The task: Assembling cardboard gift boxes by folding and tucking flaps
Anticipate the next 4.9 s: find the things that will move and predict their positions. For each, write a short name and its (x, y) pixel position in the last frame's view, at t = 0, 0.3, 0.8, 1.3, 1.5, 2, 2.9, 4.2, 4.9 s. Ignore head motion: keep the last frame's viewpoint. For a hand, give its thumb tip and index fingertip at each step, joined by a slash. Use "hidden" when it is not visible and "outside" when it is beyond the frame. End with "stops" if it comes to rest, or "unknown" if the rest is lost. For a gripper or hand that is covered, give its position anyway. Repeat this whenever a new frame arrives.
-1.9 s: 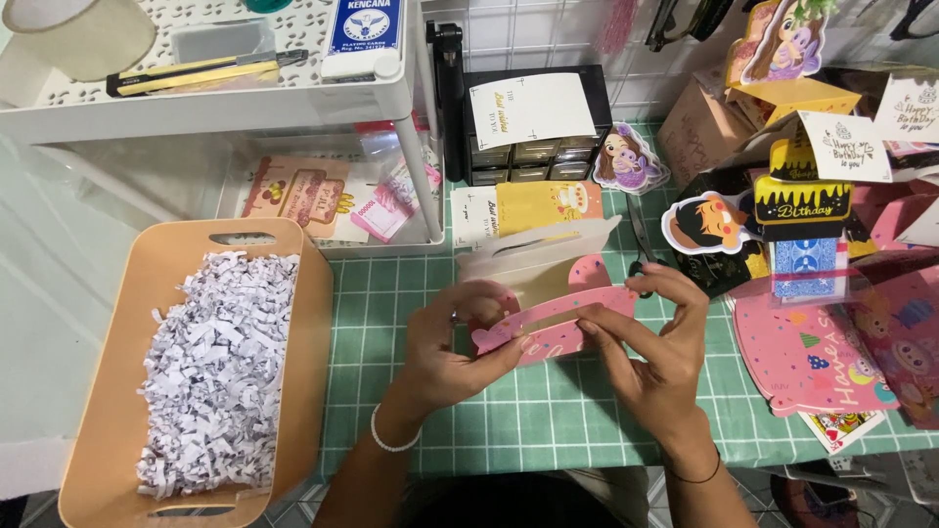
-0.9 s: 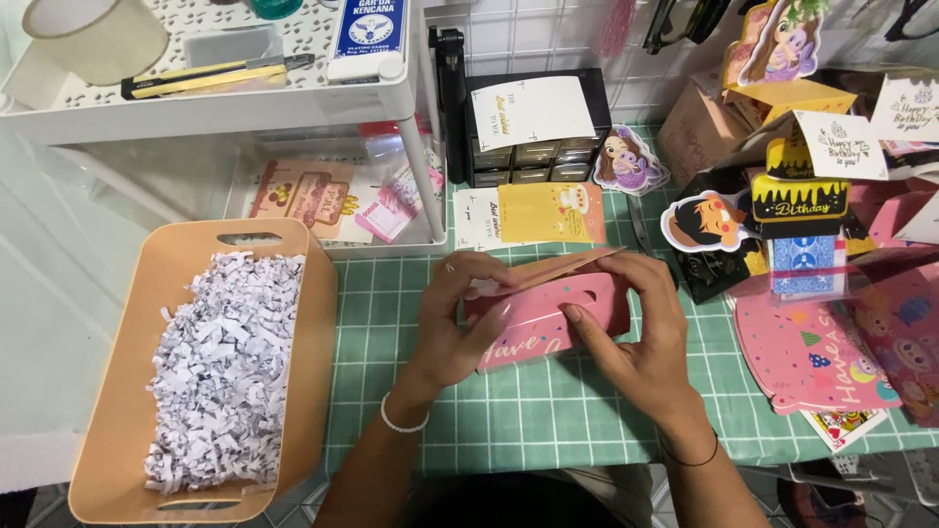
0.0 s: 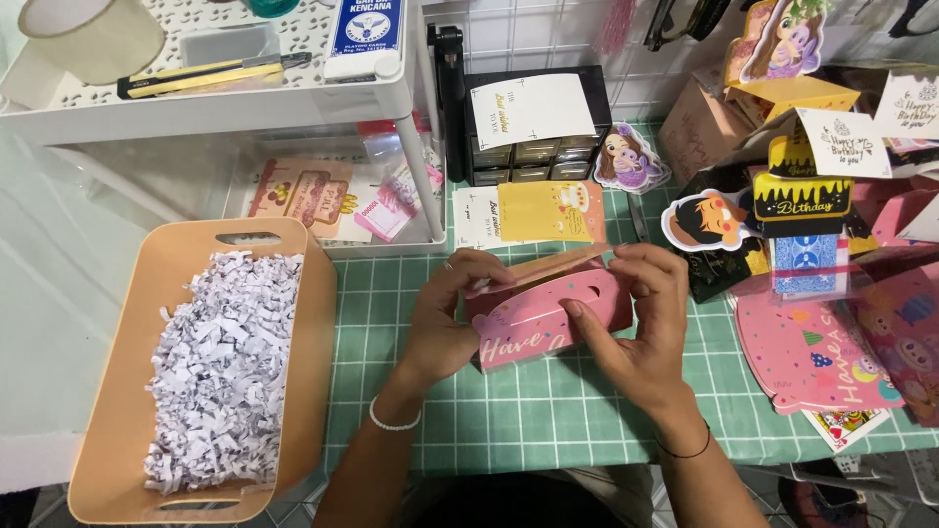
left hand: (519, 315)/(513, 279) (498, 295)/(518, 288) (502, 296)/(514, 281) (509, 299)/(516, 283) (506, 300)/(514, 292) (520, 328)/(522, 278) (501, 287)/(520, 283) (523, 307)/(523, 283) (522, 306)/(517, 302)
right hand: (574, 301)/(616, 263) (572, 295)/(608, 264) (585, 279)/(609, 239) (595, 270)/(599, 283) (592, 276)/(582, 277) (586, 277)/(582, 279) (572, 296)/(591, 270) (571, 299)/(583, 261) (568, 293)/(609, 287)

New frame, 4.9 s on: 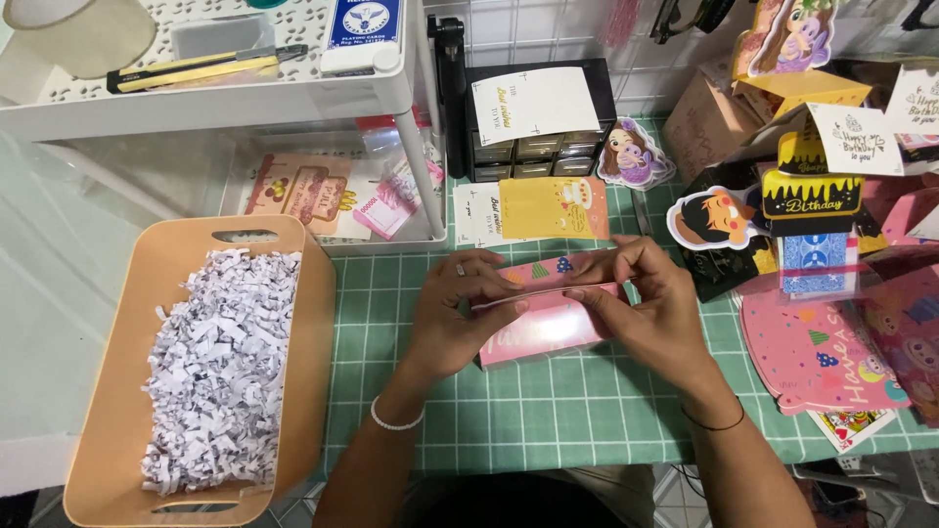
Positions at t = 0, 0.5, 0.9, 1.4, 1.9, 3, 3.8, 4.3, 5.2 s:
left hand: (523, 306)/(518, 303) (522, 305)/(518, 296) (522, 304)/(516, 297) (526, 308)/(520, 301) (523, 306)/(518, 300) (520, 296)/(517, 269) (515, 288)/(513, 274) (510, 279)/(507, 268) (513, 304)/(514, 266)
right hand: (571, 294)/(613, 288) (563, 300)/(594, 257) (561, 300)/(581, 260) (550, 299)/(542, 274) (547, 297)/(547, 275) (586, 275)/(573, 261) (586, 263)/(579, 260) (577, 284)/(581, 265) (599, 285)/(578, 272)

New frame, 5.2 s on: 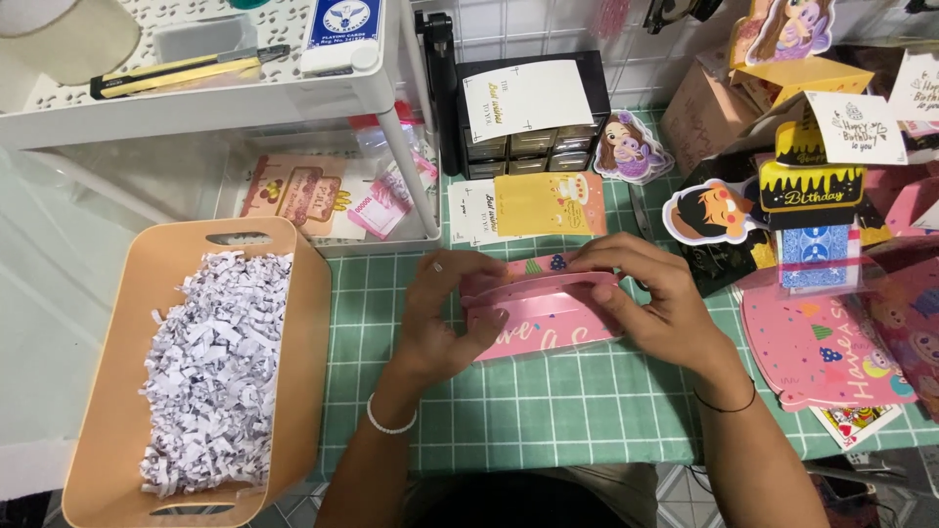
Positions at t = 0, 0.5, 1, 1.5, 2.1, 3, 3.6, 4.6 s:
left hand: (504, 304)/(503, 266) (494, 300)/(487, 295) (491, 299)/(486, 295) (493, 313)/(485, 293) (524, 347)/(515, 290) (520, 345)/(513, 293) (522, 365)/(508, 295) (502, 347)/(478, 240)
right hand: (590, 283)/(569, 270) (606, 280)/(601, 270) (606, 282)/(600, 275) (601, 288)/(599, 274) (571, 319)/(581, 290) (575, 302)/(582, 287) (596, 290)/(581, 287) (576, 270)/(568, 260)

